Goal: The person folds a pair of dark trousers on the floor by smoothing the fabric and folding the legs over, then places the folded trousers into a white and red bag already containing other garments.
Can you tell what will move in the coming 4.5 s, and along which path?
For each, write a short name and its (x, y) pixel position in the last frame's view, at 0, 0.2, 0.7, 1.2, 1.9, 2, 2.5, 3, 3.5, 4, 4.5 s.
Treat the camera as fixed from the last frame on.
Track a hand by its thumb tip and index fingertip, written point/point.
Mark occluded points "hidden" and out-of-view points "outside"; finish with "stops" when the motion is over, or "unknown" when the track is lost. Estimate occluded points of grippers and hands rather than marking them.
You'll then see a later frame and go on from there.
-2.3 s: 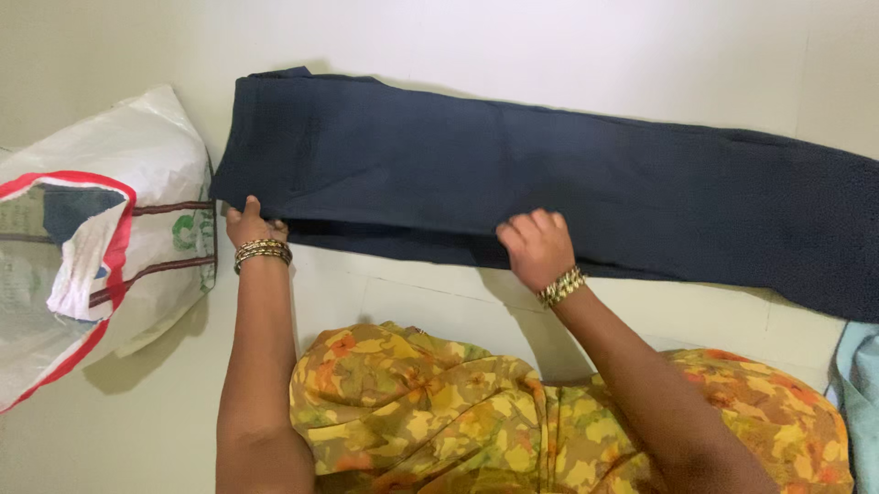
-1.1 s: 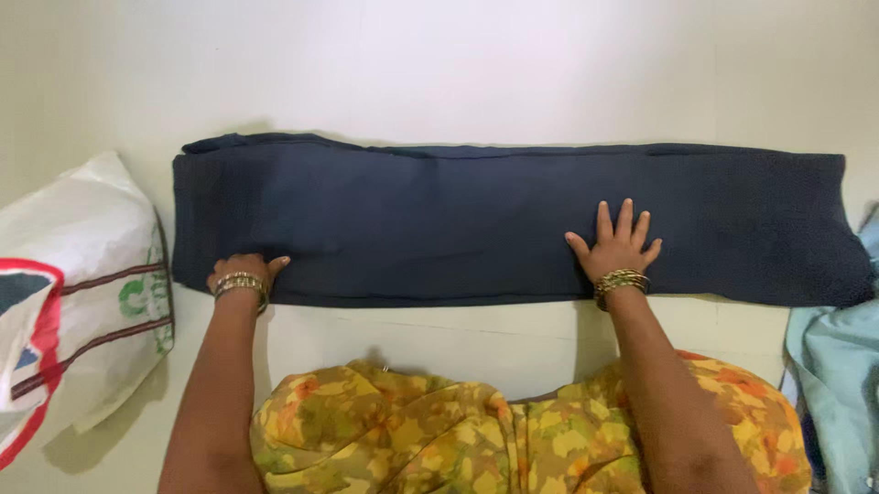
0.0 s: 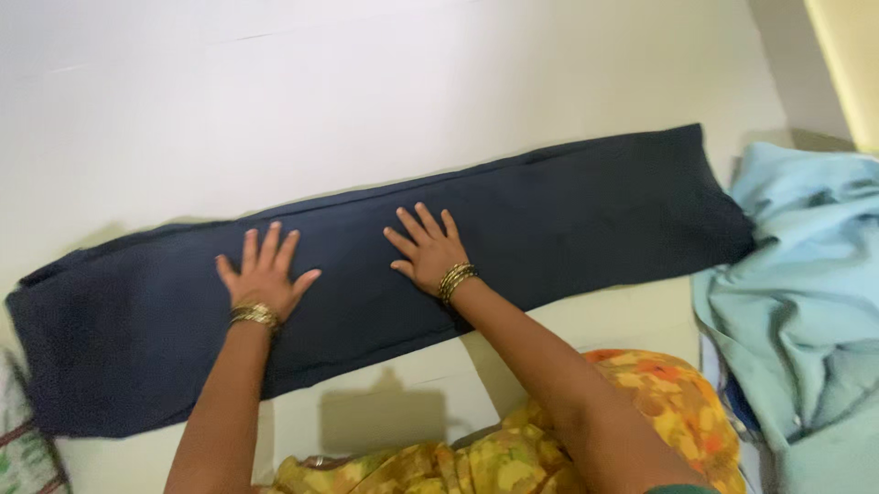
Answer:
dark navy trousers: (365, 272) (365, 272) (365, 272) (400, 251) (390, 249) (390, 249) (390, 249) (390, 249) (413, 245) (420, 249) (415, 262)
left hand: (317, 272)/(292, 234) (309, 275)/(284, 235) (290, 251)/(275, 225) (294, 223)/(288, 217) (374, 240)/(350, 219) (416, 262)/(388, 235) (369, 276)/(349, 244) (364, 308)/(338, 281) (270, 339)/(255, 370) (285, 334)/(291, 363) (274, 354)/(273, 374)
right hand: (394, 265)/(389, 230) (466, 220)/(471, 182) (612, 153)/(606, 141) (597, 137)/(597, 140) (515, 208)/(516, 172) (490, 242)/(488, 208) (687, 196)/(711, 173) (675, 237)/(710, 228) (689, 230)/(686, 235) (704, 215)/(725, 214) (708, 233)/(734, 242)

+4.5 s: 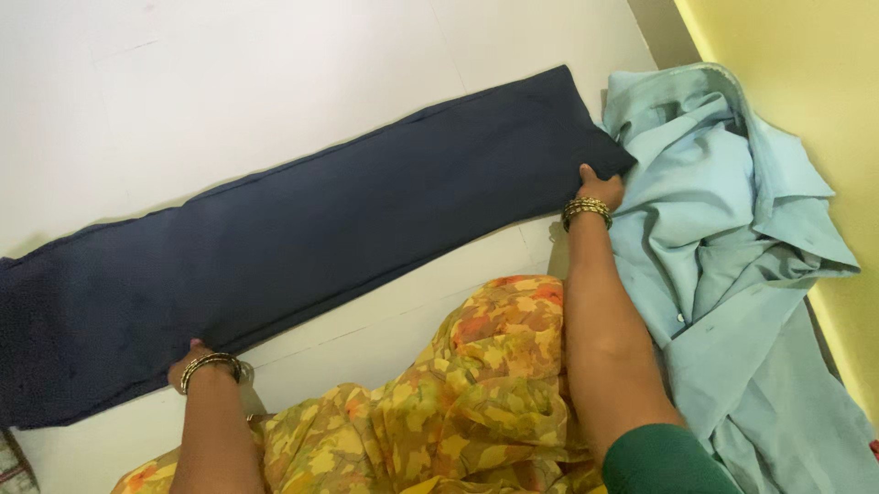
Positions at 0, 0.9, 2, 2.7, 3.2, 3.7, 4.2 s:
left hand: (190, 347)/(194, 369) (260, 275)/(238, 298) (244, 253)/(203, 243) (292, 202)/(262, 174) (233, 219)/(199, 195) (329, 258)/(301, 230) (310, 248)/(281, 225)
right hand: (584, 167)/(609, 172) (542, 182)/(566, 167) (500, 136)/(528, 110) (392, 144)/(394, 109) (523, 90)/(542, 61) (466, 220)/(458, 187) (588, 150)/(596, 124)

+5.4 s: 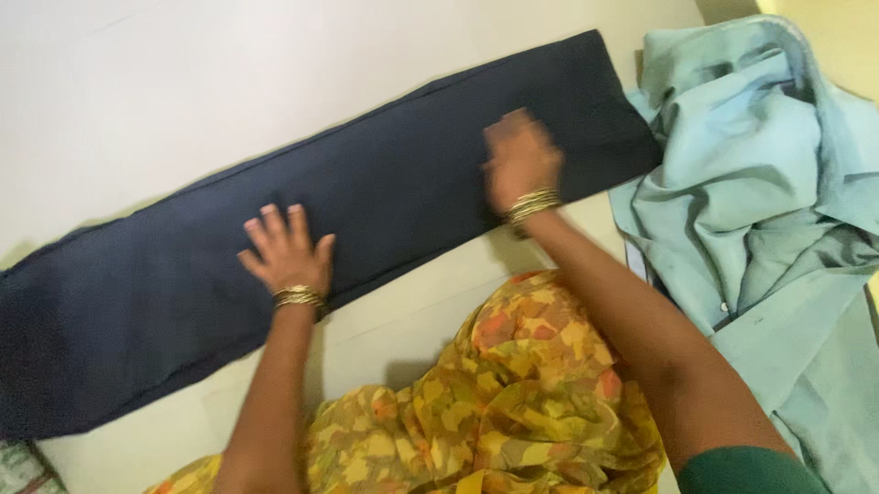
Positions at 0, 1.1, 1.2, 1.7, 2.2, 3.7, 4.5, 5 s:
left hand: (330, 239)/(293, 208) (358, 239)/(331, 211) (346, 237)/(317, 210) (243, 233)/(194, 219) (320, 207)/(297, 171) (363, 230)/(337, 199) (327, 223)/(303, 191) (262, 198)/(232, 161)
right hand: (497, 147)/(502, 131) (350, 251)/(335, 216) (351, 249)/(338, 213) (471, 137)/(486, 99) (326, 203)/(314, 163) (380, 228)/(375, 186) (393, 198)/(390, 158) (367, 146)/(366, 100)

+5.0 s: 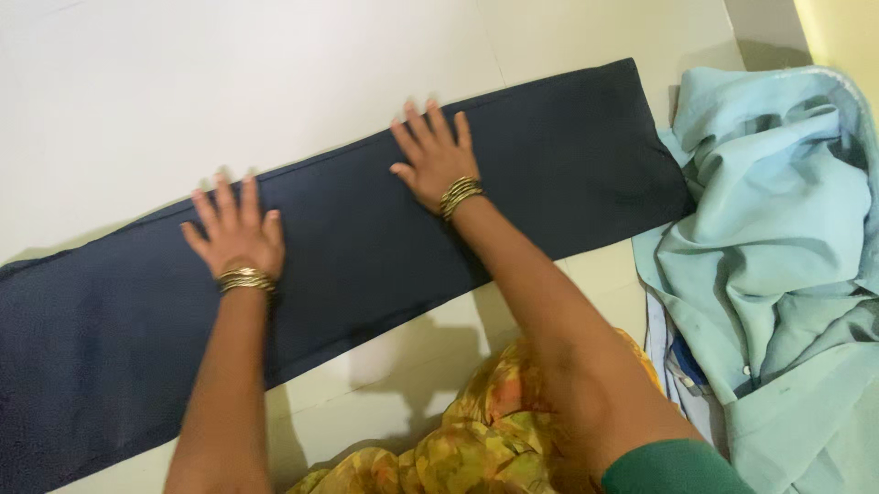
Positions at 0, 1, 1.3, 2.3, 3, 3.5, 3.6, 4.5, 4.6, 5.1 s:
left hand: (275, 213)/(247, 173) (363, 264)/(332, 228) (343, 291)/(307, 258) (188, 313)/(147, 274) outside outside outside (153, 377)/(113, 348) (177, 366)/(131, 328) (147, 311)/(97, 273)
right hand: (393, 168)/(395, 120) (390, 261)/(391, 212) (430, 267)/(426, 221) (378, 258)/(381, 212) (380, 260)/(383, 222) (380, 262)/(382, 224) (380, 262)/(384, 226) stops

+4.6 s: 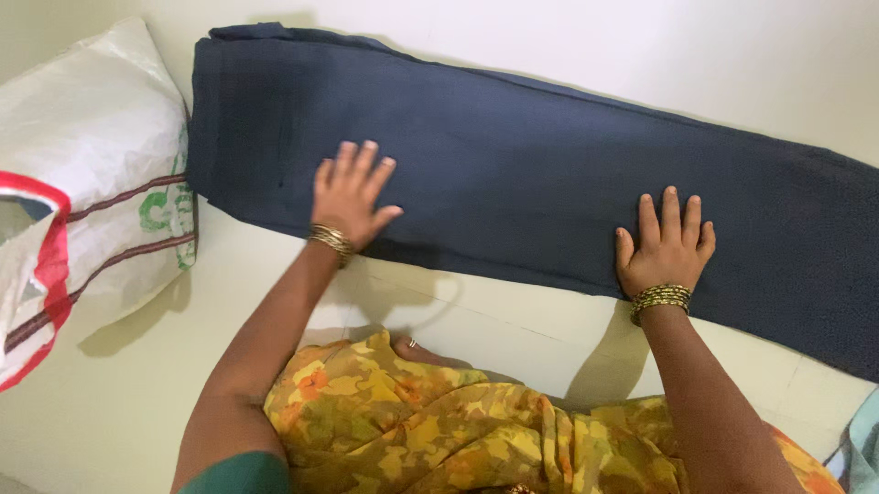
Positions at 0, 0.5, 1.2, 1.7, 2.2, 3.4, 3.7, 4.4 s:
left hand: (401, 211)/(390, 159) (412, 153)/(397, 100) (275, 98)/(219, 67) (329, 193)/(298, 147) (305, 218)/(313, 235) (308, 228)/(291, 223) (294, 226)/(251, 211) (412, 165)/(405, 120)
right hand: (620, 229)/(645, 200) (621, 230)/(645, 199) (621, 233)/(645, 200) (628, 226)/(653, 193) (624, 223)/(650, 189) (450, 273)/(444, 271) (437, 280)/(437, 272) (588, 191)/(601, 167)

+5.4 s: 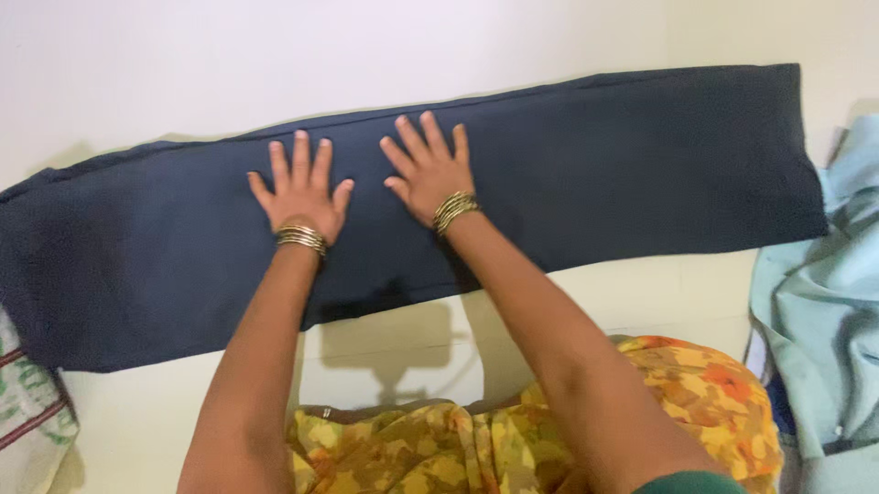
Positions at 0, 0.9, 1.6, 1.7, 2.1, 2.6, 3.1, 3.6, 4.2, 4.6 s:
left hand: (349, 184)/(324, 143) (392, 193)/(368, 151) (311, 270)/(254, 274) (302, 271)/(246, 281) (386, 236)/(346, 204) (395, 217)/(360, 185) (428, 189)/(407, 147) (401, 157)/(369, 118) (372, 193)/(338, 155) (475, 237)/(451, 196)
right hand: (388, 182)/(386, 139) (532, 159)/(559, 116) (549, 226)/(572, 190) (572, 220)/(600, 186) (585, 202)/(636, 161) (564, 186)/(585, 145) (534, 173)/(548, 130) (535, 112)/(555, 67) (708, 110)/(766, 70) (590, 220)/(596, 179)

